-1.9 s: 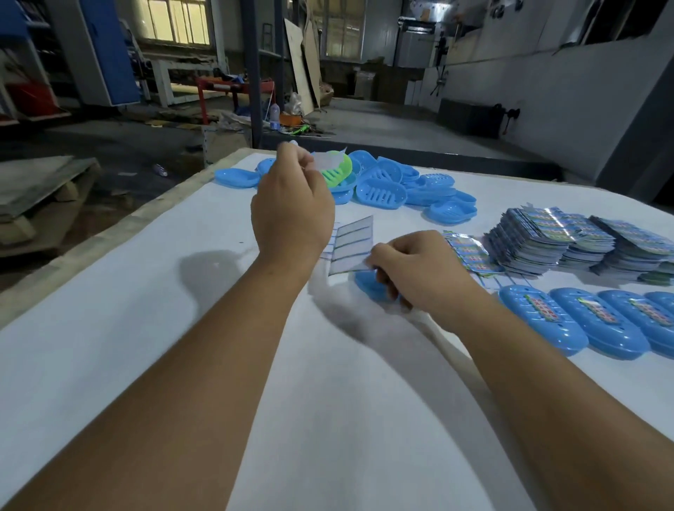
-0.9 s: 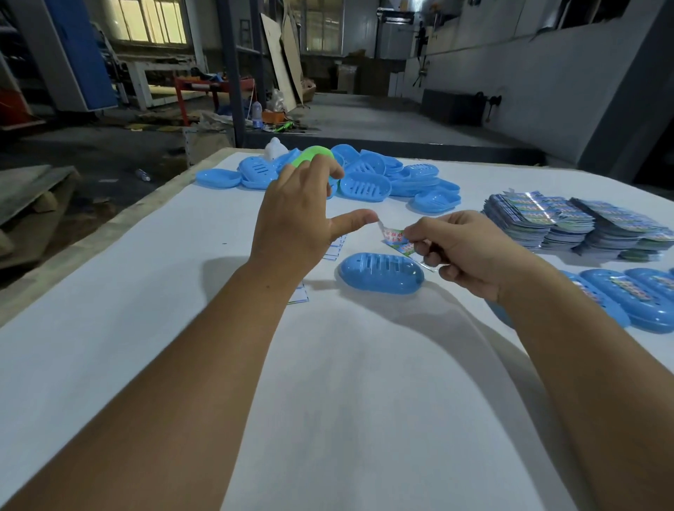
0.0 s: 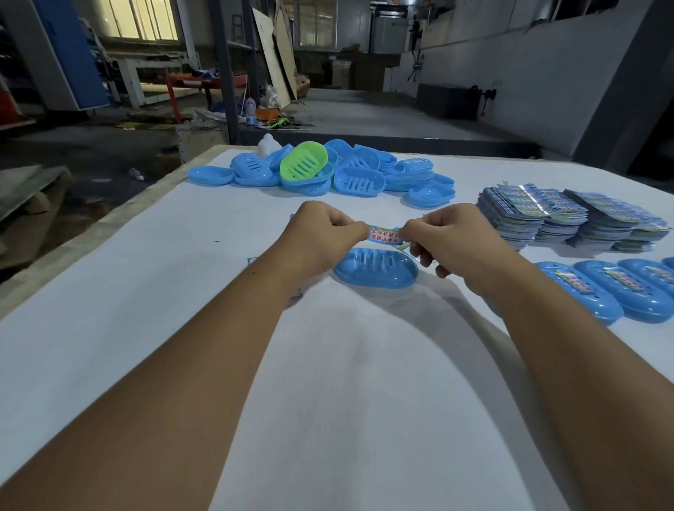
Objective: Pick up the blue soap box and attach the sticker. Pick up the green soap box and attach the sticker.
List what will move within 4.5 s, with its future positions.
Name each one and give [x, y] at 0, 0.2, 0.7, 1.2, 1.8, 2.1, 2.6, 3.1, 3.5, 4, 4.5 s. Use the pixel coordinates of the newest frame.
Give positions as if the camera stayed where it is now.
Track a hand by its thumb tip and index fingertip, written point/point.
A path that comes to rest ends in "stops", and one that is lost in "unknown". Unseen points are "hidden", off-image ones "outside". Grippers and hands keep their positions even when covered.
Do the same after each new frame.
blue soap box: [376, 268] [376, 268] [377, 273] [384, 273] [378, 269] [385, 269] [495, 304] [528, 282] stops
green soap box: [303, 161] [303, 161] [303, 161] [303, 161] [303, 161] [303, 161] [303, 161] [303, 161] [310, 156] [294, 151] [359, 211]
colorful label sticker: [384, 235] [375, 251] [375, 257] [376, 256] [376, 254] [400, 258] [447, 256] [496, 254] [538, 253] stops
left hand: [366, 229]/[361, 243] [361, 244]/[346, 261] [358, 249]/[342, 265] [368, 246]/[343, 256] [366, 232]/[343, 239] [352, 220]/[339, 236] [356, 235]/[340, 244] [343, 219]/[334, 231] [306, 171]/[301, 167] [301, 162]/[295, 168] [339, 185]/[360, 188]
right hand: [399, 231]/[404, 249] [384, 247]/[406, 264] [379, 253]/[400, 267] [379, 254]/[406, 272] [374, 245]/[395, 234] [363, 277]/[357, 230] [450, 283]/[470, 280] [445, 258]/[436, 249] [398, 239]/[399, 234] [394, 235]/[401, 233] [384, 241]/[394, 183]

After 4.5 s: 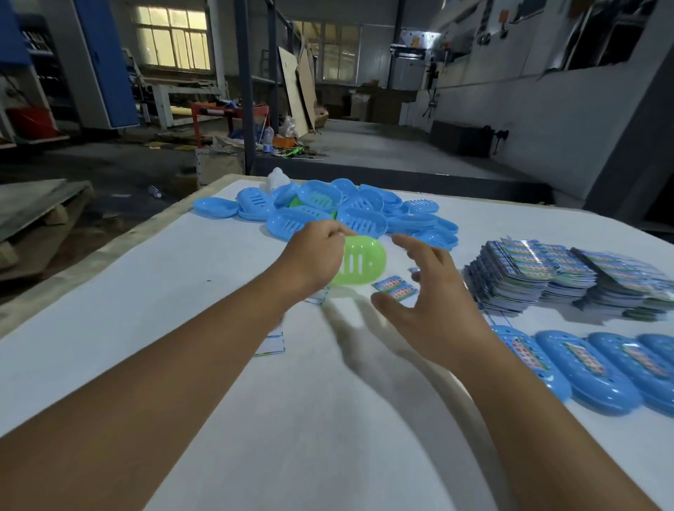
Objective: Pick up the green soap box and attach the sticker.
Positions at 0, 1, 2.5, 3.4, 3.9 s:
green soap box: [353, 260] [351, 323] [346, 326] stops
sticker sheet with colorful labels: [402, 292] [399, 289] [388, 262] [381, 271] [366, 287]
colorful label sticker: hidden hidden [384, 254] [377, 257] [362, 273]
colorful label sticker: hidden hidden [370, 241] [365, 242] [357, 255]
left hand: [335, 232]/[356, 236] [347, 340]/[359, 299] [355, 272]/[350, 280] [350, 263]/[351, 278] [353, 272]/[355, 282]
right hand: [375, 296]/[389, 237] [388, 285]/[392, 273] [388, 272]/[381, 271] [372, 274]/[369, 281] [367, 279]/[361, 287]

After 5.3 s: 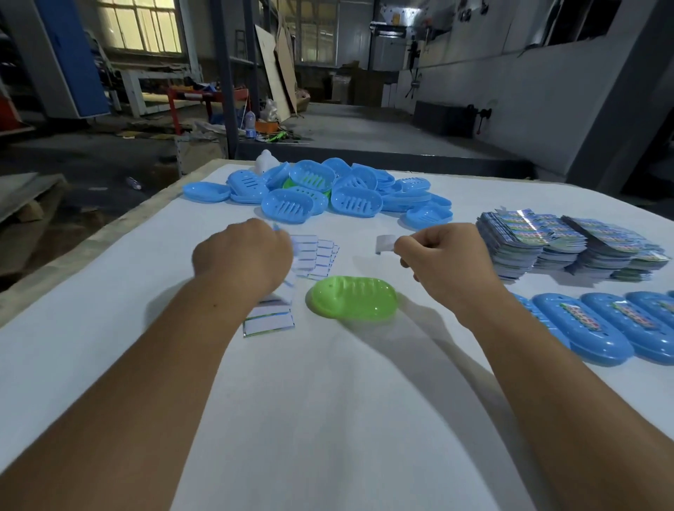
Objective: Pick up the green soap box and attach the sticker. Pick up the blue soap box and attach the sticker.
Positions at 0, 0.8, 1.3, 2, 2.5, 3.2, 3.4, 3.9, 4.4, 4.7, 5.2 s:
green soap box: [353, 298] [353, 298] [353, 298] [353, 298] [354, 304] [355, 307] [356, 306] [348, 302] [460, 332] [501, 336] [517, 330]
sticker sheet with colorful labels: [282, 269] [275, 305] stops
colorful label sticker: [388, 243] [377, 249] [373, 247] [368, 254] [355, 288] [355, 290] [356, 290] [356, 291] hidden hidden hidden
left hand: [268, 227]/[256, 244] [382, 242]/[372, 259] [371, 247]/[370, 255] [354, 243]/[347, 256] [348, 283]/[326, 284] [344, 272]/[326, 262] [346, 274]/[318, 267] [318, 243]/[296, 265] [320, 251]/[298, 265] [313, 253]/[291, 266] [303, 235]/[293, 243]
right hand: [403, 246]/[412, 263] [385, 249]/[400, 267] [379, 248]/[376, 268] [382, 251]/[388, 270] [369, 285]/[383, 300] [359, 280]/[384, 288] [358, 282]/[392, 290] [337, 304]/[328, 265] [419, 312]/[454, 309] [467, 312]/[460, 290] [424, 292]/[410, 269]

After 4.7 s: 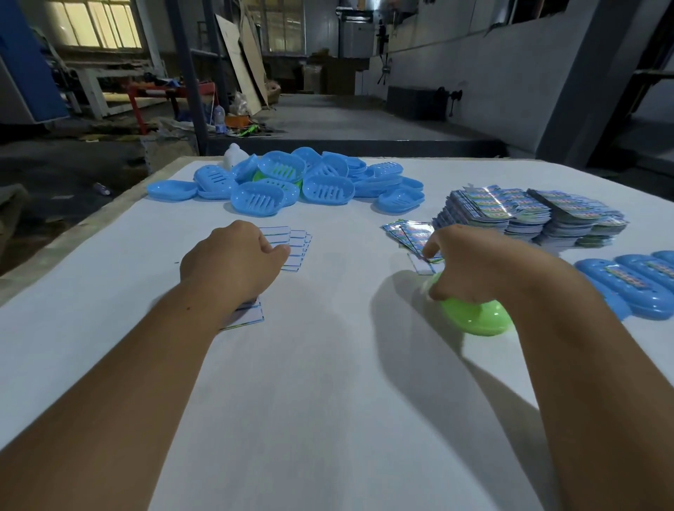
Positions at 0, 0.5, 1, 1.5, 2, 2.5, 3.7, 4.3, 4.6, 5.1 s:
green soap box: [472, 308] [485, 301] [498, 294] stops
blue soap box: [257, 198] [257, 198] [264, 192] [296, 193] [335, 234] [339, 268] [332, 271] stops
sticker sheet with colorful labels: [250, 305] [250, 305] [250, 305] [250, 305] [249, 295] [248, 285] [343, 264] [345, 266] [340, 272] [343, 277]
colorful label sticker: hidden hidden hidden hidden hidden [245, 262] [325, 230] [326, 234] [319, 237] [324, 241]
left hand: [284, 242]/[263, 257] [272, 224]/[263, 233] [273, 206]/[267, 206] [280, 180]/[279, 186] [304, 227]/[314, 236] [264, 269]/[224, 258] [304, 230]/[312, 244] [306, 236]/[314, 247] [315, 238]/[317, 249] [329, 239]/[333, 248]
right hand: [439, 288]/[432, 267] [397, 272]/[383, 250] [369, 254]/[366, 239] [360, 240]/[368, 205] [341, 255]/[344, 224] [350, 283]/[349, 255] [347, 225]/[342, 240] [340, 226]/[344, 233] [324, 237]/[335, 254] [340, 238]/[330, 252]

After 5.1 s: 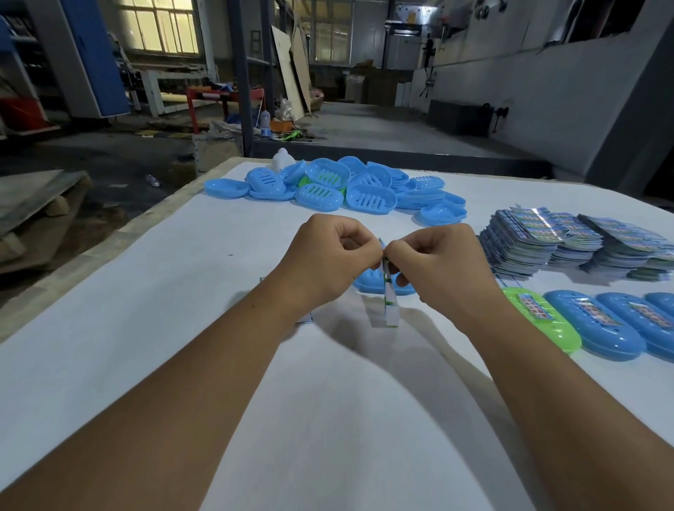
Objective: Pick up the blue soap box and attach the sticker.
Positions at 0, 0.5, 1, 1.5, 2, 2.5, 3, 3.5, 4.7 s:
blue soap box: [381, 279] [381, 279] [381, 279] [381, 279] [381, 279] [381, 279] [389, 279] [389, 280] [409, 293]
sticker sheet with colorful labels: [389, 284] [356, 265] [307, 289] hidden hidden hidden [298, 275] stops
colorful label sticker: [383, 249] [397, 232] [406, 238] [394, 242] [393, 240] [389, 245] [388, 261] [387, 268] hidden
left hand: [380, 247]/[382, 256] [335, 230]/[323, 252] [299, 247]/[288, 250] [396, 243]/[395, 256] [390, 237]/[388, 251] [377, 242]/[374, 264] [377, 253]/[361, 276] [375, 262]/[363, 280] [379, 257]/[376, 250]
right hand: [391, 246]/[379, 259] [415, 235]/[408, 248] [418, 236]/[408, 249] [399, 244]/[406, 262] [400, 239]/[403, 265] [401, 238]/[405, 263] [400, 254]/[409, 276] [397, 263]/[409, 281] [382, 276]/[383, 241]

